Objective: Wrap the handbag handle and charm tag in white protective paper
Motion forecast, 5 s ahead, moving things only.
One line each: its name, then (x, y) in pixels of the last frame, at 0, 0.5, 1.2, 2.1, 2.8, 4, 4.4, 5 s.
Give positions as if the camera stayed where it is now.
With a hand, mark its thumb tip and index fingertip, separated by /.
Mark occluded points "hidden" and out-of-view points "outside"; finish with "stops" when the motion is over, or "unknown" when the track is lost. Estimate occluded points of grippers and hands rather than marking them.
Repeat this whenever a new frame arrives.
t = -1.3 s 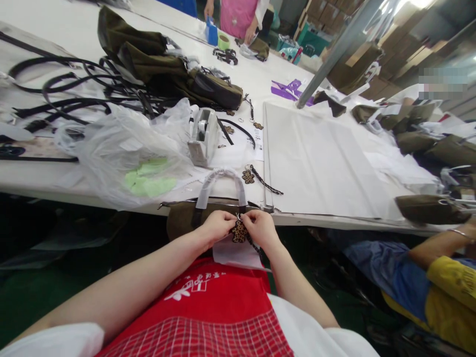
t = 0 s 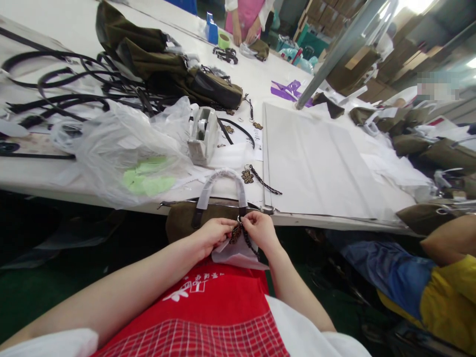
leopard-print charm tag with black cord: (236, 233) (238, 229) (241, 228) (237, 222) (236, 216) (248, 233) (247, 230) (233, 219)
left hand: (241, 226)/(240, 226) (243, 225)/(245, 224) (240, 221)/(244, 224) (239, 210)/(241, 207) (246, 200)/(241, 206) (249, 224)/(243, 232) (247, 218)/(242, 226) (223, 208)/(221, 204)
right hand: (243, 219)/(243, 225) (244, 218)/(243, 222) (245, 216)/(244, 220) (249, 210)/(246, 214) (253, 213)/(249, 215) (248, 228)/(243, 233) (244, 223)/(243, 230) (251, 220)/(254, 217)

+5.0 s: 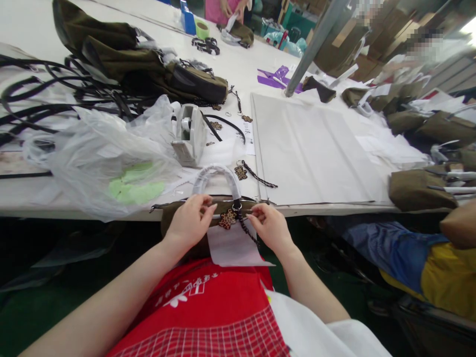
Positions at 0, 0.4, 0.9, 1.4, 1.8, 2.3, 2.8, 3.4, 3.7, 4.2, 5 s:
leopard-print charm tag with black cord: (228, 219) (227, 219) (225, 214) (231, 202) (237, 191) (236, 207) (234, 216) (234, 220) (236, 219) (232, 223) (232, 217)
small white protective paper sheet: (234, 246) (232, 252) (226, 256) (226, 261) (228, 249) (227, 242) (229, 247) stops
left hand: (215, 209)/(214, 205) (219, 239)/(209, 256) (219, 246)/(223, 242) (218, 248)/(226, 241) (227, 229)/(232, 224) (229, 206)/(237, 208) (236, 208)/(236, 211) (237, 213)/(236, 211) (238, 216)/(237, 212) (235, 218)/(235, 217) (232, 208)/(231, 212)
right hand: (247, 218)/(249, 214) (242, 229)/(243, 217) (230, 224)/(230, 208) (229, 214)/(234, 213) (243, 193)/(248, 201) (244, 219)/(238, 209) (239, 230)/(237, 220) (251, 215)/(256, 219) (246, 205)/(246, 205) (267, 190)/(265, 192) (240, 220)/(244, 225)

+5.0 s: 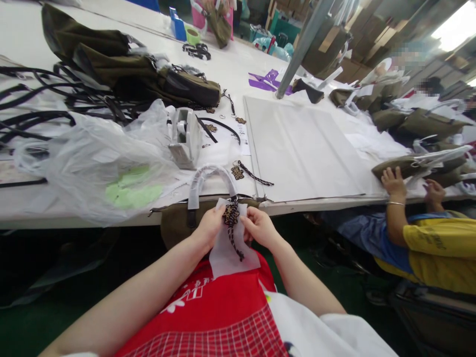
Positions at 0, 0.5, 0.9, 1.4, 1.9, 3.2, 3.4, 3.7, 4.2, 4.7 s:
leopard-print charm tag with black cord: (231, 215) (231, 221) (225, 227) (219, 237) (196, 236) (210, 242) (209, 246) (210, 243) hidden hidden
small white protective paper sheet: (231, 245) (231, 248) (227, 251) (225, 250) (197, 243) (205, 251) (203, 258) (214, 238) (220, 226) (220, 228)
left hand: (231, 206)/(231, 211) (235, 212)/(234, 210) (232, 209)/(233, 213) (235, 210)/(232, 212) (222, 209)/(218, 213) (222, 210)/(217, 211) (225, 216)/(220, 222) (222, 219)/(220, 221) stops
right hand: (240, 217)/(244, 222) (235, 210)/(240, 216) (229, 217)/(235, 223) (232, 223)/(235, 224) (221, 207)/(223, 217) (227, 208)/(228, 218) (223, 209)/(225, 219) (209, 190)/(226, 201) (167, 139)/(172, 143) (169, 153)/(174, 156)

